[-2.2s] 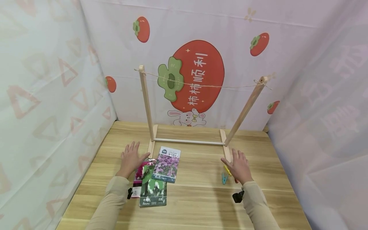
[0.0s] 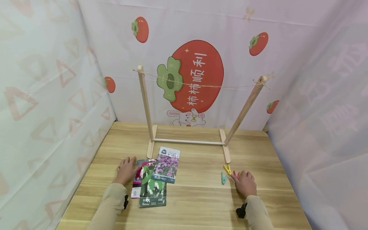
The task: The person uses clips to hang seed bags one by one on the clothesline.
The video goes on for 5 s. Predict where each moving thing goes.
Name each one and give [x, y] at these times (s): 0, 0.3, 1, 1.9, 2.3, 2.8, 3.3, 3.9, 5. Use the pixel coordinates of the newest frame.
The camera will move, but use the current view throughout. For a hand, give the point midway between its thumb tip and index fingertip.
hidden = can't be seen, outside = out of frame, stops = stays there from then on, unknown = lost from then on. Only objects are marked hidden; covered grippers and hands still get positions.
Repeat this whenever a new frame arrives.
magenta flower seed packet: [138, 178] [138, 178] [139, 178] [140, 180] [140, 179] [139, 177] [136, 173] [131, 171] [133, 167]
red clothespin: [236, 176] [236, 175] [238, 175] [238, 174] [239, 174] [239, 173] [242, 174] [242, 171] [242, 161]
left hand: [137, 162] [138, 163] [138, 166] [134, 168] [136, 166] [134, 164] [127, 158] [119, 156] [121, 152]
right hand: [238, 176] [238, 176] [239, 177] [237, 177] [238, 177] [239, 177] [241, 174] [240, 172] [240, 160]

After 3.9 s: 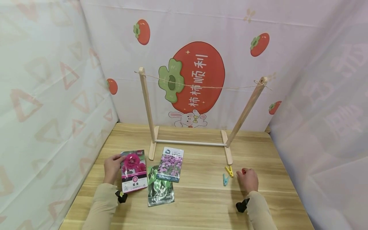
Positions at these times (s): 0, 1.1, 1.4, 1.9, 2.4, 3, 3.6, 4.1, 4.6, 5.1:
magenta flower seed packet: [134, 171] [136, 168] [137, 167] [138, 164] [139, 161] [140, 155] [141, 145] [141, 137] [143, 133] [144, 127]
red clothespin: [244, 171] [244, 162] [244, 159] [242, 155] [243, 149] [243, 144] [240, 136] [237, 129] [234, 125] [232, 118]
left hand: [122, 157] [124, 153] [125, 151] [126, 148] [127, 145] [129, 139] [130, 129] [131, 122] [132, 117] [132, 111]
right hand: [242, 173] [242, 160] [242, 158] [239, 154] [240, 148] [240, 142] [238, 134] [235, 128] [235, 123] [232, 116]

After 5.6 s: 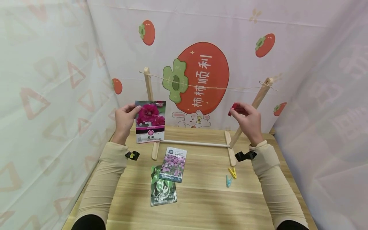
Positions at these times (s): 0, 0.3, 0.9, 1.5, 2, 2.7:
magenta flower seed packet: [150, 121] [153, 119] [156, 115] [162, 113] [166, 110] [170, 109]
red clothespin: [233, 109] [230, 105] [222, 98] [216, 88] [204, 83] [187, 81]
left hand: [139, 105] [141, 103] [145, 100] [151, 97] [154, 94] [158, 93]
right hand: [233, 107] [230, 103] [223, 95] [216, 85] [206, 79] [190, 73]

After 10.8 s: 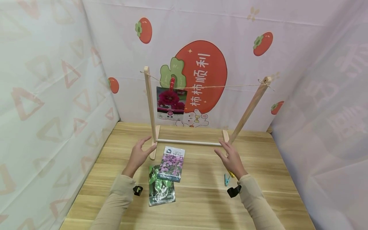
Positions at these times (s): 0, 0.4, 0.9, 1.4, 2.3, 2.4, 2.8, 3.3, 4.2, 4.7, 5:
green leaf seed packet: [162, 187] [162, 187] [162, 187] [162, 187] [162, 187] [162, 187] [162, 187] [161, 190] [158, 186] [152, 184] [149, 183]
yellow clothespin: [232, 174] hidden hidden hidden [232, 168] stops
left hand: [153, 141] [152, 146] [153, 153] [153, 158] [156, 168] [157, 170] [156, 172] [153, 175] [151, 170] [147, 169] [143, 169]
right hand: [218, 146] [221, 152] [226, 156] [229, 161] [230, 167] stops

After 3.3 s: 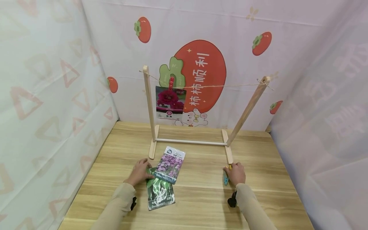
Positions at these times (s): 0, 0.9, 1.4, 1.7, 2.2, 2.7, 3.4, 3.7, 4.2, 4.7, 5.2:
green leaf seed packet: [160, 189] [157, 186] [151, 184] [148, 183] [142, 178] [141, 171] [145, 166] [146, 164] [148, 161] [149, 156] [151, 148]
yellow clothespin: [230, 167] [231, 166] [231, 167] [231, 167] [231, 165] [230, 162] [232, 156] [232, 154] [232, 148] [234, 144] [233, 135]
left hand: [152, 175] [150, 170] [146, 168] [142, 168] [134, 164] [129, 158] [133, 153] [134, 150] [136, 146] [138, 142] [141, 134]
right hand: [228, 169] [229, 167] [231, 168] [230, 168] [230, 166] [229, 163] [230, 157] [230, 154] [230, 149] [232, 143] [232, 136]

